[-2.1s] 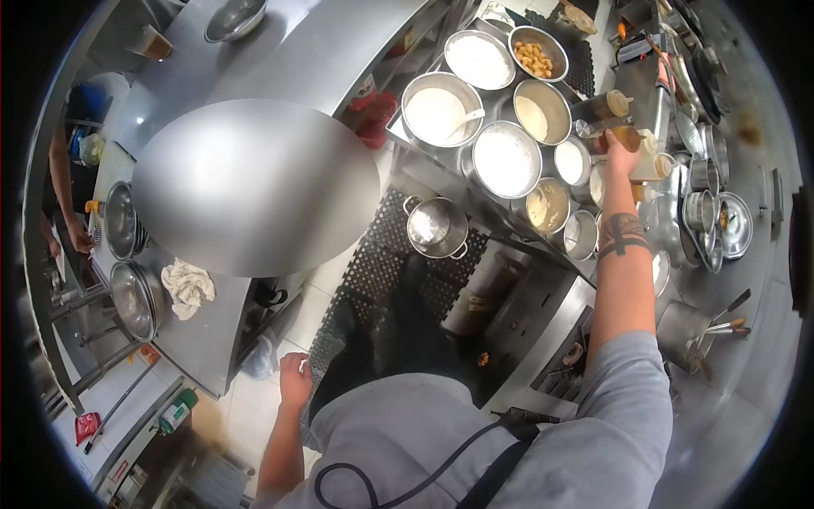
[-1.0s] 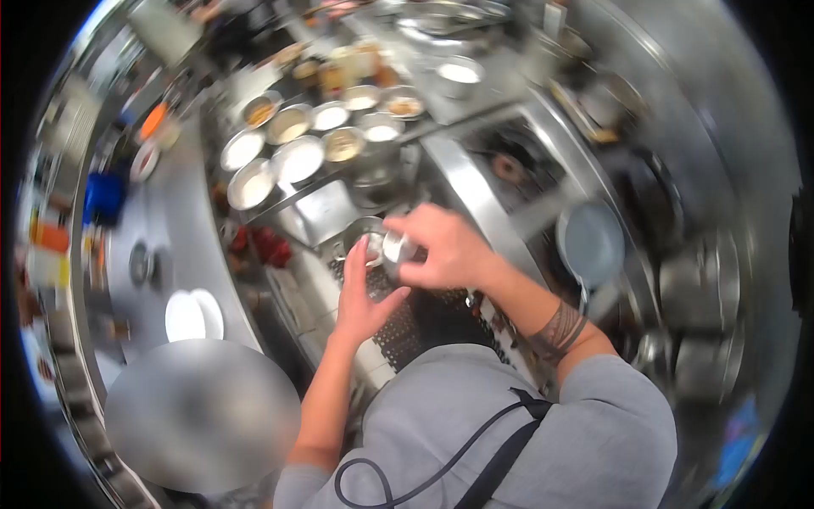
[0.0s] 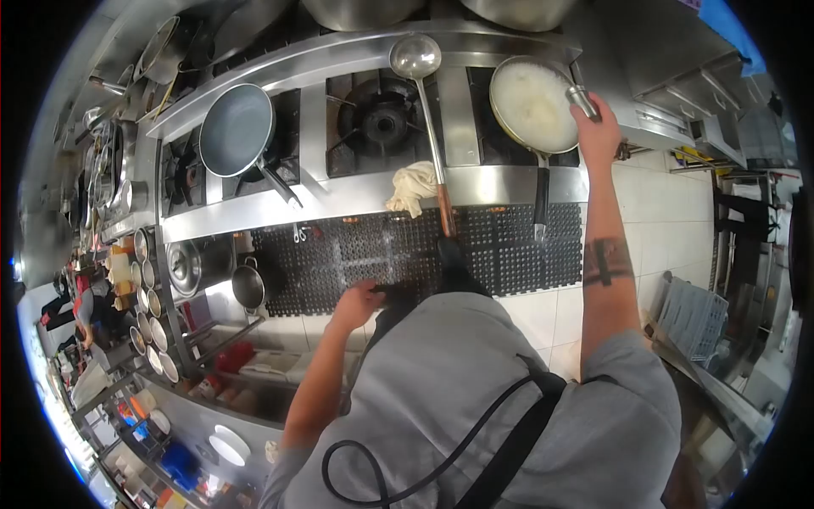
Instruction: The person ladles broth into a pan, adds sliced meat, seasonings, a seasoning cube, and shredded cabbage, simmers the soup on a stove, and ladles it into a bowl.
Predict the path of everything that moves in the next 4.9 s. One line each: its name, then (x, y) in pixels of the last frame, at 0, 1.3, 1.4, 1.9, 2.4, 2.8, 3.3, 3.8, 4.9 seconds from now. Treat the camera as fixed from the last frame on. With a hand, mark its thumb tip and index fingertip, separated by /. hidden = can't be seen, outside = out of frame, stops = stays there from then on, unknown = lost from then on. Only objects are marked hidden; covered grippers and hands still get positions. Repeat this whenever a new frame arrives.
small metal seasoning shaker: (584, 103) (140, 295) (128, 313) (131, 288) hidden hidden hidden hidden hidden
clear plastic tub of seasoning cubes: hidden hidden hidden hidden hidden (325, 412) (321, 397) (318, 383) (317, 452)
green Knorr tub lid: hidden hidden hidden hidden (336, 407) (330, 401) (323, 393) (316, 385) (316, 461)
left hand: (384, 298)/(378, 284) (305, 362)/(313, 363) (304, 367)/(313, 369) (283, 366)/(289, 364) (336, 414)/(337, 410) (324, 422)/(327, 417) (350, 428)/(347, 423) (341, 428)/(339, 424) (324, 475)/(337, 467)
right hand: (576, 107)/(592, 95) (140, 299)/(134, 285) (133, 319)/(125, 308) (134, 294)/(125, 285) (139, 317)/(134, 313) (264, 382)/(265, 381) (335, 413)/(335, 403) (297, 385)/(297, 385) (295, 464)/(284, 459)

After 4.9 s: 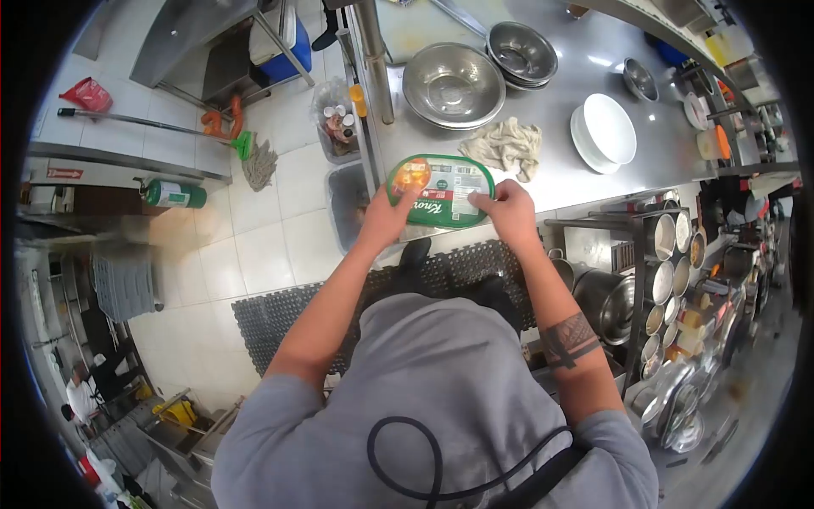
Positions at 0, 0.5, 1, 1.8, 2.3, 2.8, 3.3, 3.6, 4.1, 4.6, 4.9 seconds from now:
clear plastic tub of seasoning cubes: (440, 199) (464, 194) stops
green Knorr tub lid: (440, 191) (546, 149) (538, 148) (538, 148) (538, 148) (538, 148) (538, 148) (538, 148) (538, 148) (543, 150) (467, 189)
gold foil-wrapped seasoning cube: hidden hidden (455, 199) (550, 289) (484, 467) outside outside (423, 432) (424, 192) hidden hidden
left hand: (417, 190)/(402, 185) (411, 190)/(404, 172) (452, 208)/(446, 197) (542, 286)/(550, 281) (468, 461)/(482, 458) (378, 508)/outside outside (424, 433)/(434, 428) (424, 203)/(426, 189) (427, 192)/(421, 166) (430, 178)/(428, 161)
right hand: (475, 199)/(495, 206) (580, 170)/(581, 164) (501, 208)/(502, 195) (569, 288)/(555, 282) (468, 475)/(479, 475) outside outside outside (472, 330)/(476, 325) (564, 181)/(565, 179) (509, 204)/(519, 201)

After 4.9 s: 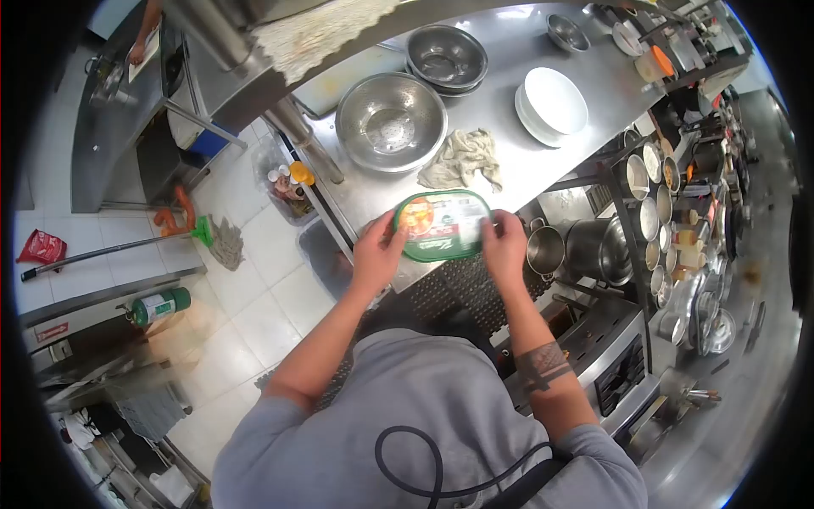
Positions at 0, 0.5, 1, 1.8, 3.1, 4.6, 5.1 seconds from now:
clear plastic tub of seasoning cubes: (441, 232) (485, 264) (505, 309) hidden hidden hidden hidden
green Knorr tub lid: (441, 225) (493, 263) (515, 305) hidden hidden hidden hidden
crumpled off-white wiping cloth: (463, 159) (463, 159) (463, 159) (463, 159) (476, 223) (413, 491) hidden
left hand: (402, 230)/(393, 211) (457, 258)/(453, 238) (507, 279)/(501, 275) (401, 329)/(394, 321) (466, 248)/(476, 226) (416, 482)/(418, 483) outside
right hand: (486, 222)/(493, 215) (530, 262)/(527, 252) (543, 316)/(535, 300) (452, 231)/(446, 225) (508, 310)/(502, 315) outside outside

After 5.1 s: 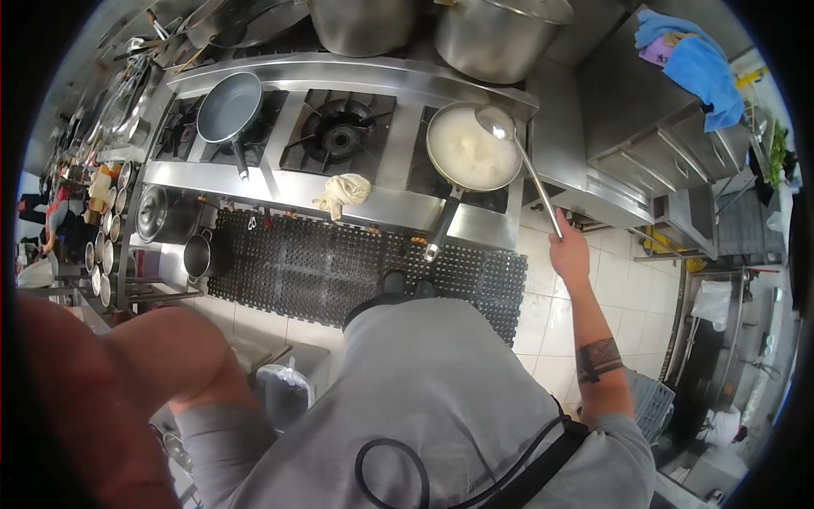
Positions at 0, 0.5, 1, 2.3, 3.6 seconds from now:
long steel ladle with wooden handle: (529, 172) (500, 207) (546, 176) (519, 204) (555, 179)
left hand: (80, 409)/(52, 335) (112, 353)/(98, 299) (256, 246)/(247, 149) (249, 498)/(201, 439) outside/(124, 480)
right hand: (555, 237)/(558, 209) (512, 243)/(507, 230) (559, 237)/(563, 213) (538, 245)/(532, 229) (570, 236)/(571, 238)

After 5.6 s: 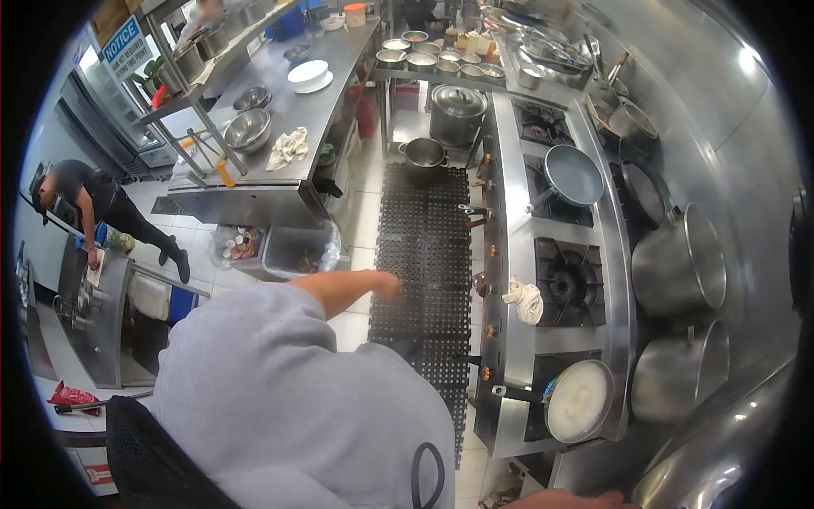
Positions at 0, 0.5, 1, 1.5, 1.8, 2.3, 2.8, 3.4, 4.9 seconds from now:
long steel ladle with wooden handle: hidden hidden (651, 488) (568, 453) (566, 457) (579, 435) (540, 442) (554, 452) hidden

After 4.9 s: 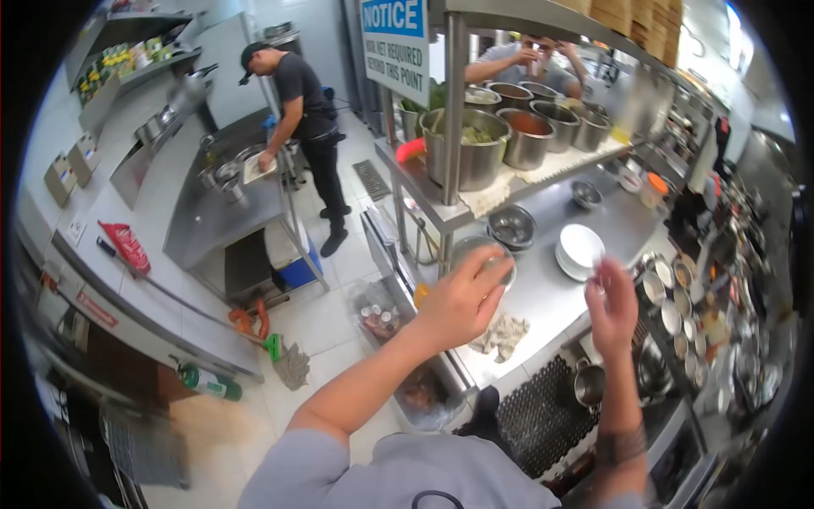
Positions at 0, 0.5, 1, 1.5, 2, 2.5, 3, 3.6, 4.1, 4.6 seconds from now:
handful of shredded cabbage: hidden hidden (453, 146) (456, 144) (466, 133) (467, 125) (452, 109) (549, 96) outside hidden
left hand: (498, 294)/(508, 264) (498, 187)/(490, 153) (493, 178)/(489, 151) (493, 178)/(490, 151) (496, 187)/(491, 153) (518, 197)/(519, 178) (517, 164)/(519, 144) (559, 168)/(550, 155) (658, 473)/(660, 504) unknown
right hand: (591, 290)/(605, 261) (491, 148)/(446, 139) (479, 158)/(450, 145) (475, 148)/(451, 144) (470, 127)/(442, 117) (462, 117)/(436, 106) (454, 87)/(445, 88) (555, 82)/(544, 81) outside unknown

